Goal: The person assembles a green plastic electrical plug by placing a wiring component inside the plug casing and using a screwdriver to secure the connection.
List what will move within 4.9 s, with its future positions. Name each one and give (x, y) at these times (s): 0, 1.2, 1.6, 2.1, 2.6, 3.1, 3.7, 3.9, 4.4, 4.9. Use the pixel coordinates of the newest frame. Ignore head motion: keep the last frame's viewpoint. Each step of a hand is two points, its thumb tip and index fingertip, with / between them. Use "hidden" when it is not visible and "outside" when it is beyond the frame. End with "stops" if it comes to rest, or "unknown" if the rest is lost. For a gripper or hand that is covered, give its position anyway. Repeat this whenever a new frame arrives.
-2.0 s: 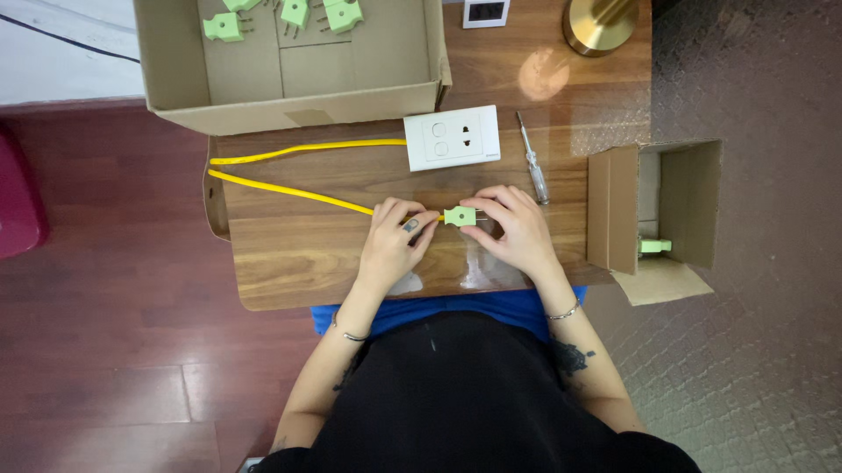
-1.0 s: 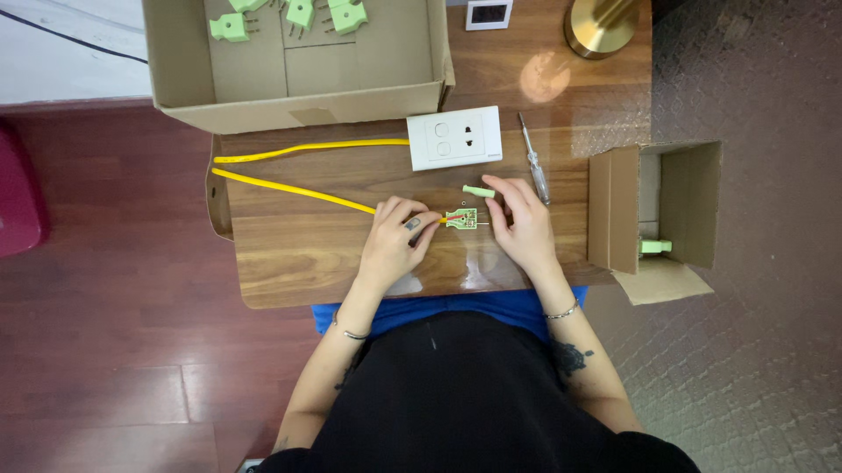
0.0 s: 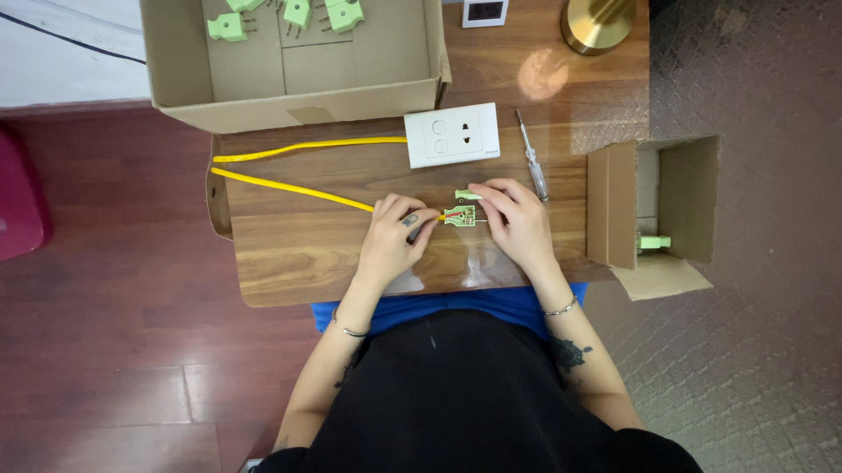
green plug cover half: (468, 194) (486, 185) stops
right hand: (483, 198)/(470, 189) (483, 210)/(481, 209) (484, 209)/(482, 211) (494, 204)/(494, 204) (493, 204)/(491, 203) (478, 222)/(480, 220) (492, 211)/(491, 210) (492, 211)/(492, 212) (484, 216)/(484, 208) (471, 224)/(474, 206)

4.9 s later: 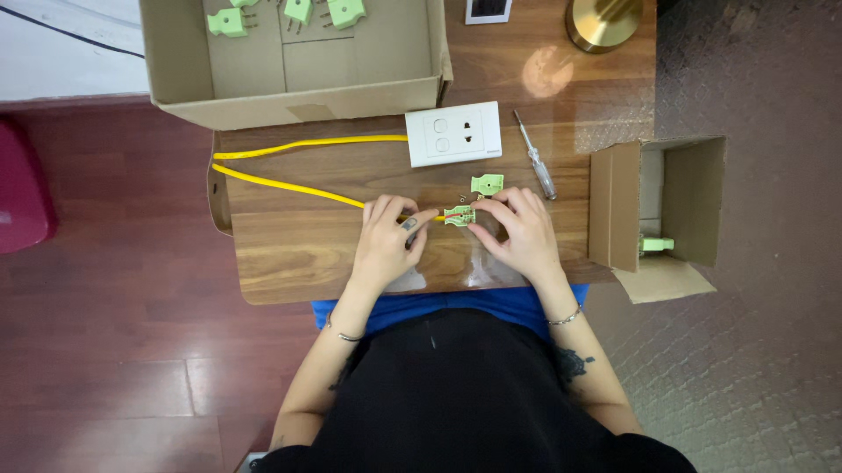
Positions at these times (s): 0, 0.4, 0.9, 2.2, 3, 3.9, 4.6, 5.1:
left hand: (424, 224)/(431, 219) (417, 213)/(428, 208) (446, 184)/(453, 181) (456, 225)/(456, 206) stops
right hand: (471, 223)/(475, 206) (472, 224)/(476, 206) (472, 225)/(474, 206) (471, 223)/(473, 205) (490, 211)/(490, 208) (478, 218)/(479, 215) (479, 218)/(479, 215) (498, 203)/(497, 202)

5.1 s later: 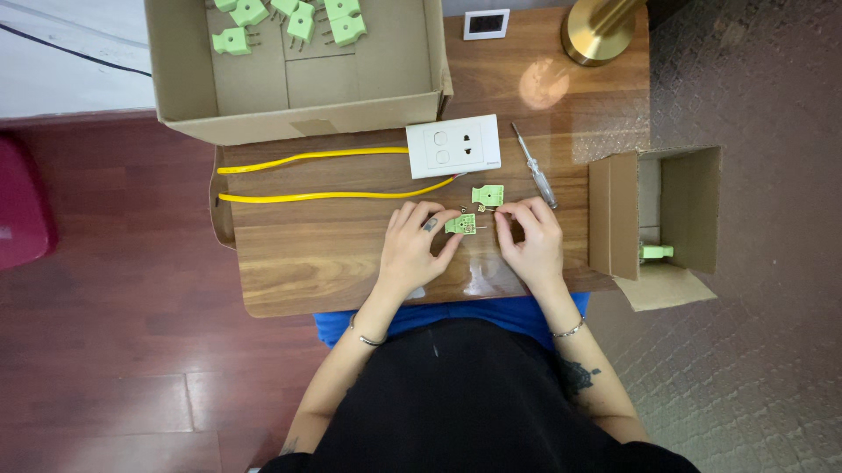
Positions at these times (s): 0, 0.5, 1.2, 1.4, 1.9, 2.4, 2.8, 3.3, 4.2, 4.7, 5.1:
green plug cover half: (488, 194) (488, 194) (488, 194) (488, 194) (488, 194) (486, 195) (486, 201) (489, 199) (487, 199) (467, 220) (462, 224)
metal plug prong: (485, 208) (484, 214) (476, 220) (476, 219) (473, 220) (478, 218) (479, 220) (479, 219) (479, 219) hidden hidden
right hand: (499, 214)/(497, 212) (495, 216)/(493, 217) (483, 218)/(484, 217) (484, 217)/(482, 216) (477, 225)/(474, 222) (490, 210)/(487, 193) (492, 209)/(488, 198) (497, 202)/(494, 188) (491, 211)/(495, 187) (470, 234)/(472, 210) (468, 237)/(469, 215)

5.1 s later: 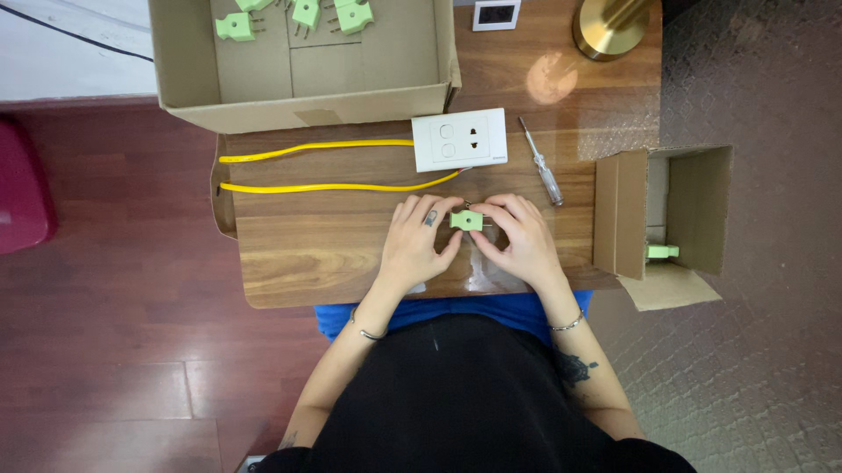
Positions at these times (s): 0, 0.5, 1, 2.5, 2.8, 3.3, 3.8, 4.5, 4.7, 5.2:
small metal nut: (468, 205) (468, 205) (468, 205) hidden (443, 209) (446, 209) (445, 207) hidden hidden hidden
left hand: (459, 234)/(462, 202) (462, 233)/(462, 207) (457, 226)/(457, 216) (451, 223)/(445, 212) (441, 215)/(443, 203) (443, 212)/(443, 212) (441, 212)/(441, 208) (465, 226)/(467, 220) stops

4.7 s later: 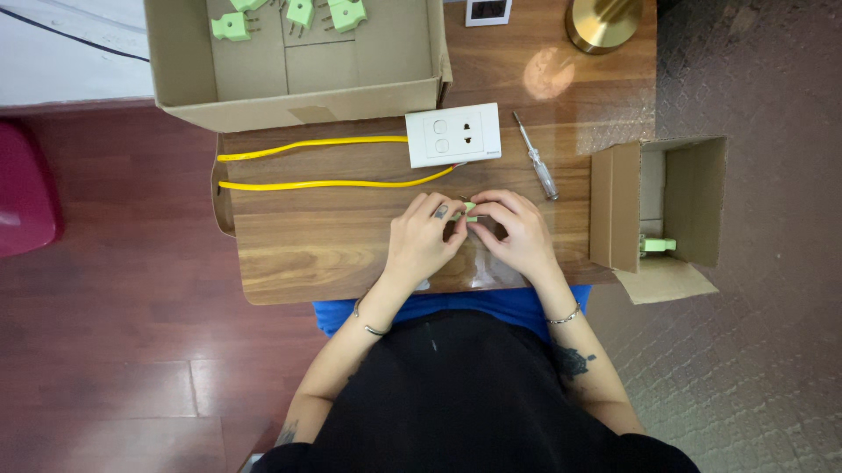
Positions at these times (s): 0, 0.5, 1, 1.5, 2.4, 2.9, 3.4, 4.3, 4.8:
green plug cover half: (468, 213) (467, 212) (462, 215) (465, 221) (449, 192) stops
green plug base half: (468, 210) (466, 210) (462, 214) (462, 217) (447, 191) stops
metal plug prong: hidden hidden hidden (479, 210) (457, 173) (457, 173) (459, 178) hidden hidden
metal plug prong: hidden hidden hidden (481, 214) (465, 177) (463, 177) (464, 181) hidden hidden
left hand: (461, 221)/(461, 212) (460, 224)/(460, 217) (448, 228)/(459, 217) (451, 230)/(458, 217) (446, 205)/(444, 192) (445, 206)/(443, 192) (447, 210)/(448, 194) stops
right hand: (472, 222)/(472, 216) (472, 221)/(473, 216) (470, 226)/(471, 209) (472, 221)/(474, 200) (466, 198)/(467, 196) (476, 195)/(476, 193) (463, 202)/(464, 203) (454, 199)/(458, 200) (450, 201)/(459, 199)

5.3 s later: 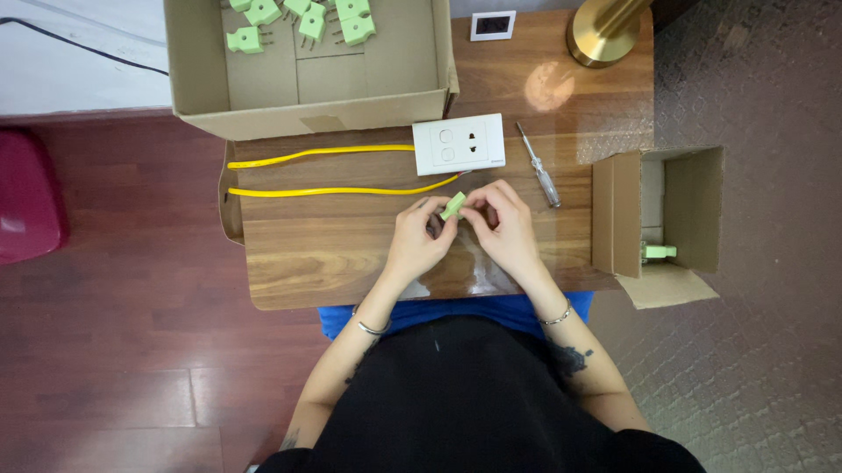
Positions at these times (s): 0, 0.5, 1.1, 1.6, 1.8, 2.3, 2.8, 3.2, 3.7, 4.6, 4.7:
clear-handled screwdriver: (537, 164) (542, 163) (547, 191) (493, 228) (493, 226) (491, 225) (491, 225) (490, 224) (492, 223) (494, 214) (494, 212)
right hand: (459, 209)/(466, 204) (541, 186)/(555, 177) (554, 203)/(564, 197) (507, 244)/(504, 235) (506, 240)/(505, 233) (502, 240)/(506, 231) (497, 232)/(505, 215) (503, 231)/(505, 216) (502, 235)/(505, 222) (505, 221)/(504, 206) (504, 218)/(505, 205)

